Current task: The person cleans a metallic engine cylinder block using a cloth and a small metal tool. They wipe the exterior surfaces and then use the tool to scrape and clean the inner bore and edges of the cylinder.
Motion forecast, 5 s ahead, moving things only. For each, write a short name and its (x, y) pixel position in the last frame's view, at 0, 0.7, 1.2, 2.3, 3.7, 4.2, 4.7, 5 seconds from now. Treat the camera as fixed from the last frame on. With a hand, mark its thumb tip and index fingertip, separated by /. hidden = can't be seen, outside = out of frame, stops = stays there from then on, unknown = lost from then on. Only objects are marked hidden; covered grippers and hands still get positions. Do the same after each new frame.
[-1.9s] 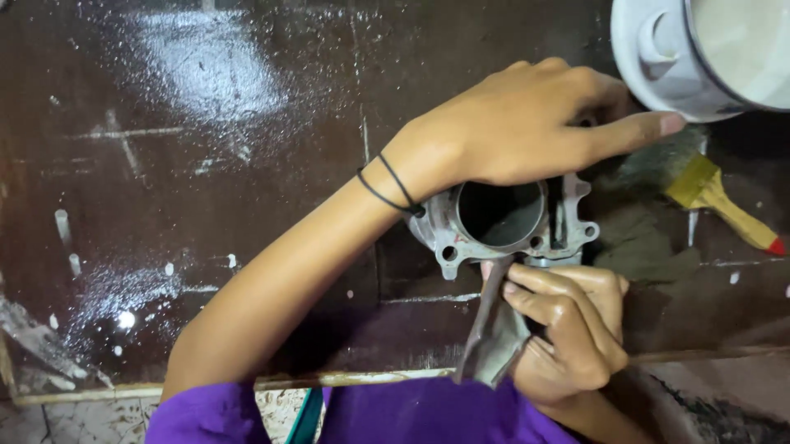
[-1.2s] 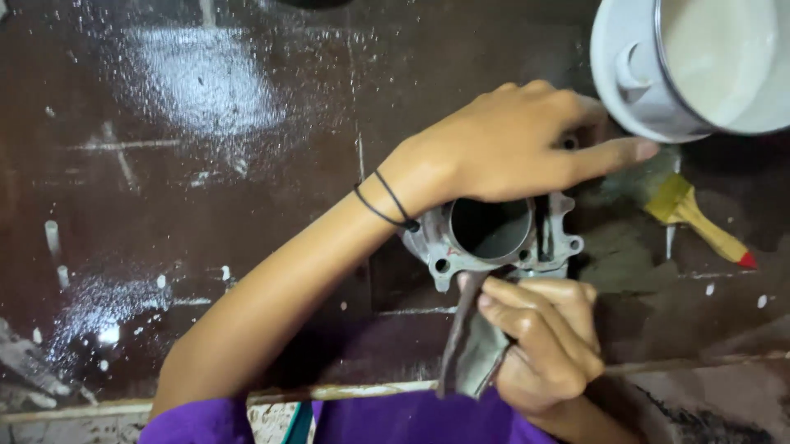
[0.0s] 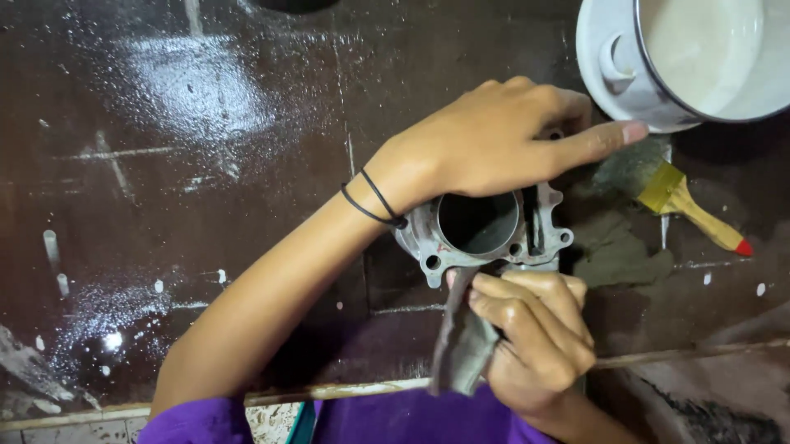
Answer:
folded gray abrasive cloth: (462, 338) (458, 340) (509, 335) (474, 338) (465, 343) (465, 343) (488, 358) (488, 328)
left hand: (630, 137)/(575, 146) (634, 133)/(580, 146) (626, 137)/(575, 146) (615, 133)/(575, 138) (621, 140)/(594, 143) (613, 134)/(582, 145) (616, 144)/(594, 139) (621, 141)/(566, 155)
right hand: (467, 289)/(479, 292) (468, 296)/(477, 298) (501, 287)/(520, 288) (490, 284)/(485, 284) (448, 312)/(452, 285) (449, 310)/(453, 292) (466, 357)/(473, 308) (441, 309)/(453, 286)

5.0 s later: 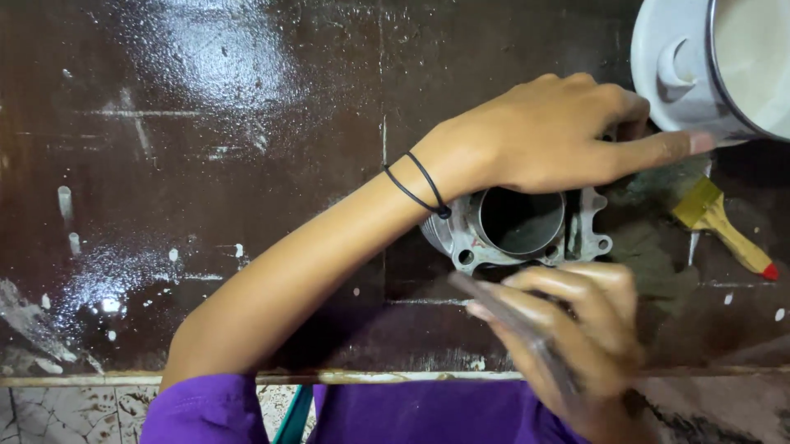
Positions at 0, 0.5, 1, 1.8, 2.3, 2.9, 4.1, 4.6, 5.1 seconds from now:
folded gray abrasive cloth: (525, 333) (478, 330) (476, 326) (498, 333) (487, 323) (490, 322) (475, 323) (505, 323) (529, 301)
left hand: (692, 150)/(614, 160) (689, 150)/(621, 157) (695, 147)/(638, 149) (697, 150)/(616, 162) (697, 149)/(626, 157) (698, 153)/(617, 160) (699, 159)/(617, 160) (702, 161)/(616, 161) (702, 159)/(628, 145)
right hand: (474, 308)/(491, 285) (476, 318)/(462, 274) (477, 319)/(465, 268) (503, 333)/(476, 272) (497, 319)/(472, 266) (484, 326)/(483, 272) (480, 319)/(465, 272) (479, 315)/(472, 300) (496, 299)/(480, 274)

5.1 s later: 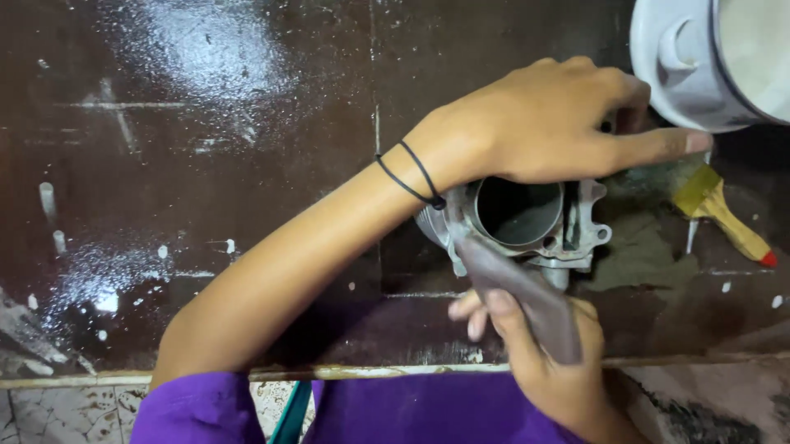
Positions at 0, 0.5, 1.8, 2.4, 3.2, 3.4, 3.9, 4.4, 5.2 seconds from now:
folded gray abrasive cloth: (525, 296) (503, 303) (674, 330) (486, 316) (455, 306) (457, 312) (448, 317) (442, 316) (468, 269)
left hand: (696, 150)/(622, 138) (678, 159)/(613, 131) (589, 328)/(539, 305) (485, 282)/(496, 206) (434, 297)/(449, 273) (428, 298)/(438, 284) (408, 279)/(431, 242) (406, 323)/(444, 243) (456, 295)/(443, 220)
right hand: (492, 294)/(475, 270) (480, 276)/(498, 245) (560, 321)/(554, 303) (459, 314)/(479, 291) (481, 279)/(447, 230) (482, 280)/(452, 236) (480, 338)/(458, 277) (448, 327)/(448, 260) (553, 333)/(566, 304)

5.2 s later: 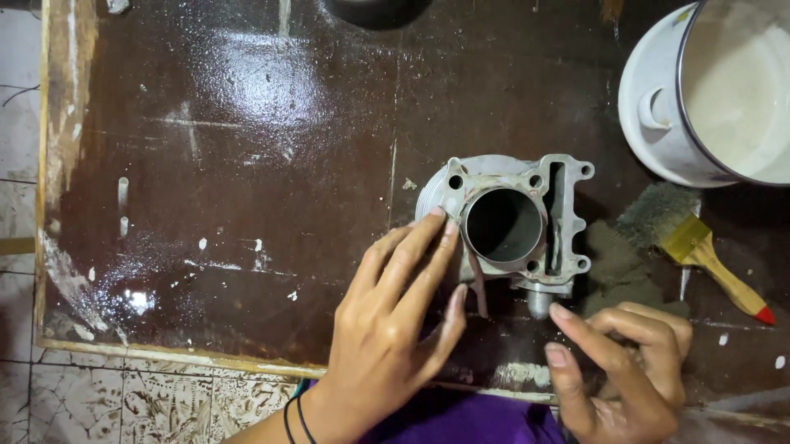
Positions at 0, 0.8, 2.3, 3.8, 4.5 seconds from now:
folded gray abrasive cloth: (469, 271) (421, 252) (423, 280) (389, 297) (400, 254)
left hand: (458, 295)/(450, 228) (436, 250)/(444, 213) (443, 274)/(436, 265) (406, 240)/(399, 267) (425, 203)/(403, 224)
right hand: (549, 344)/(560, 316) (576, 318)/(575, 296) (563, 251)/(581, 213) (556, 251)/(570, 212) (557, 250)/(572, 210)

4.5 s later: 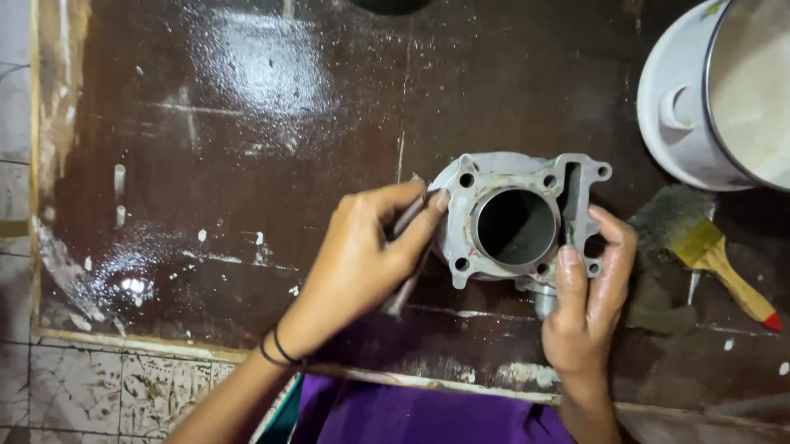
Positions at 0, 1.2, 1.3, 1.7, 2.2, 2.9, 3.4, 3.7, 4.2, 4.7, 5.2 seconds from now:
metal engine cylinder block: (517, 222) (522, 225) (519, 219) (522, 215) (525, 218) (533, 217) (521, 226) (522, 225) (521, 225) (522, 221) (529, 220)
folded gray abrasive cloth: (411, 253) (420, 277) (413, 246) (418, 268) (423, 271) (427, 234) (416, 289) (415, 289) (419, 269) (406, 262) (546, 325)
left hand: (440, 202)/(415, 222) (445, 231)/(426, 253) (440, 194)/(413, 222) (440, 216)/(416, 247) (445, 219)/(435, 240) (457, 181)/(437, 198) (443, 246)/(430, 256) (442, 243)/(436, 254) (442, 226)/(424, 244) (431, 208)/(405, 238) (552, 336)/(550, 302)
right hand: (571, 254)/(589, 215) (575, 258)/(592, 218) (573, 253)/(592, 214) (575, 253)/(592, 220) (576, 255)/(596, 222) (575, 258)/(601, 217) (577, 258)/(598, 212) (578, 256)/(595, 213) (577, 259)/(595, 213) (573, 258)/(599, 212) (590, 364)/(637, 319)

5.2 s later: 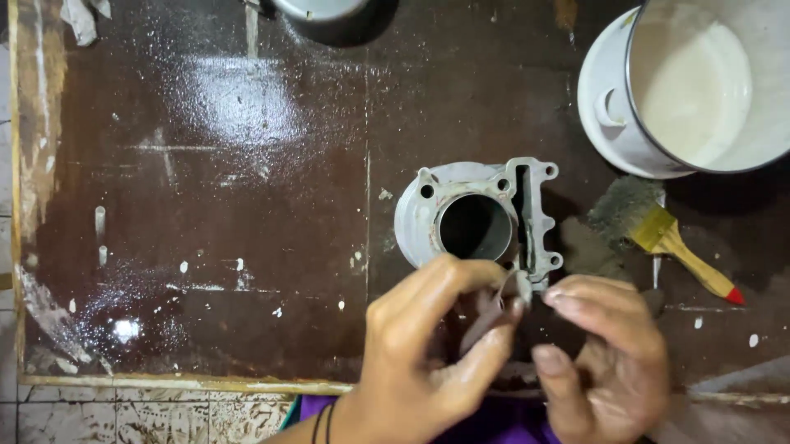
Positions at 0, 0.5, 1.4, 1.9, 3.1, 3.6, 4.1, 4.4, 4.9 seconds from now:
folded gray abrasive cloth: (496, 311) (576, 272) (554, 268) (559, 263) (571, 255) (571, 254) (571, 282) (558, 300) (573, 315)
left hand: (503, 320)/(497, 290) (535, 327)/(534, 297) (519, 286)/(481, 183) (517, 288)/(484, 183) (522, 285)/(486, 186) stops
right hand: (545, 344)/(579, 300) (597, 263)/(580, 225) (563, 282)/(553, 240) (562, 271)/(550, 229) (564, 247)/(556, 214) (569, 249)/(559, 220) (557, 273)/(559, 239) (541, 294)/(554, 261) (547, 288)/(563, 278)

